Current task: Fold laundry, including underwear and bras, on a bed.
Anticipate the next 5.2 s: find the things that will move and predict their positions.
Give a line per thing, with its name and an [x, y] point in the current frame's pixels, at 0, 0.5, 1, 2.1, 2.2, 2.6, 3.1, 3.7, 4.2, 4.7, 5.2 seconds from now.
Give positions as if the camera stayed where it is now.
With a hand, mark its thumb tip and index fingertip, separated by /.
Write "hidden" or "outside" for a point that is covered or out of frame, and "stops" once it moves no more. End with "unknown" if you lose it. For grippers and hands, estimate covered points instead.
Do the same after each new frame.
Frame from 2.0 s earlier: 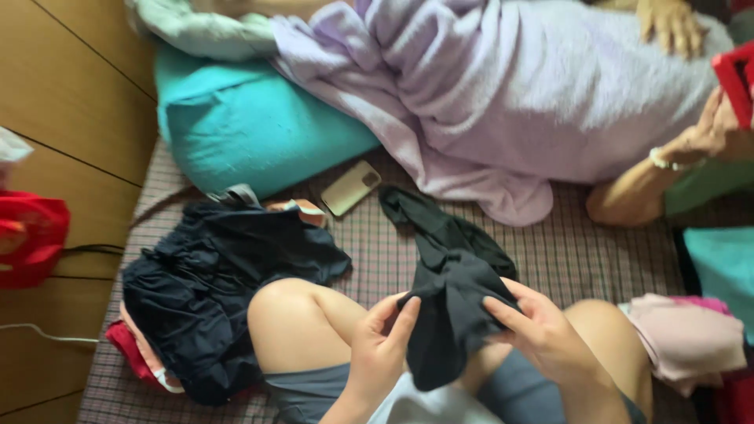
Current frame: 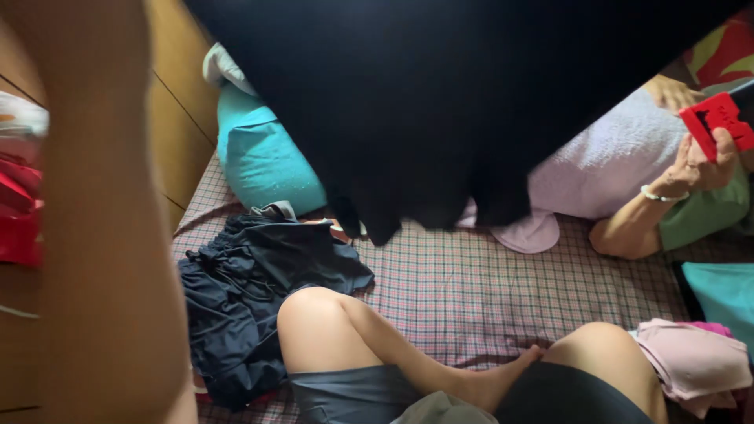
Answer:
black T-shirt: [436, 106] [358, 138] [476, 180] [484, 251] [480, 243] [491, 144] [476, 349] [484, 311] [508, 241] [507, 199] [472, 270]
left hand: [256, 12]/[237, 20] [309, 62]/[283, 47] [487, 51]/[458, 7] [352, 239]/[357, 234] [348, 223]/[354, 215] [252, 135]/[271, 129] outside/[300, 397] [342, 312]/[336, 287] [313, 142]/[313, 151] [318, 187]/[314, 178] [328, 291]/[333, 290]

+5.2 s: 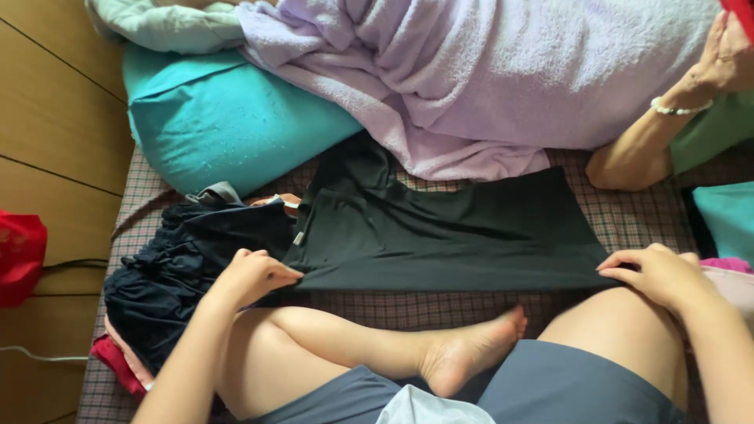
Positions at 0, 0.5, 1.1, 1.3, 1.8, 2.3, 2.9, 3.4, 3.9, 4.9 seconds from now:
black T-shirt: [448, 236] [446, 252] [452, 249] [452, 244] [446, 252] [447, 265] [444, 264] [494, 252] [429, 249] [421, 258]
left hand: [290, 283]/[296, 280] [327, 250]/[311, 253] [373, 171]/[349, 153] [370, 169]/[356, 154] [351, 231]/[354, 227] [347, 278]/[340, 266] [392, 276]/[384, 261] [443, 263]/[428, 227] [343, 221]/[377, 234] [446, 258]/[433, 224]
right hand: [605, 273]/[606, 271] [574, 257]/[577, 256] [545, 175]/[553, 174] [546, 179]/[550, 176] [571, 221]/[564, 214] [575, 238]/[567, 232] [555, 236]/[588, 248] [641, 215]/[657, 227] [420, 237]/[421, 224] [478, 245]/[496, 244]

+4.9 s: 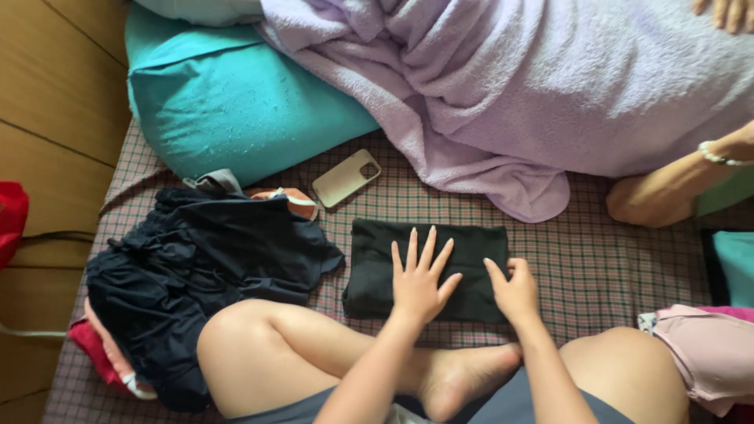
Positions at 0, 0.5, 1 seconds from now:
left hand: [458, 276]/[448, 239] [374, 235]/[406, 238] [383, 255]/[380, 254]
right hand: [491, 263]/[509, 264] [435, 262]/[449, 257] [421, 271]/[430, 244]

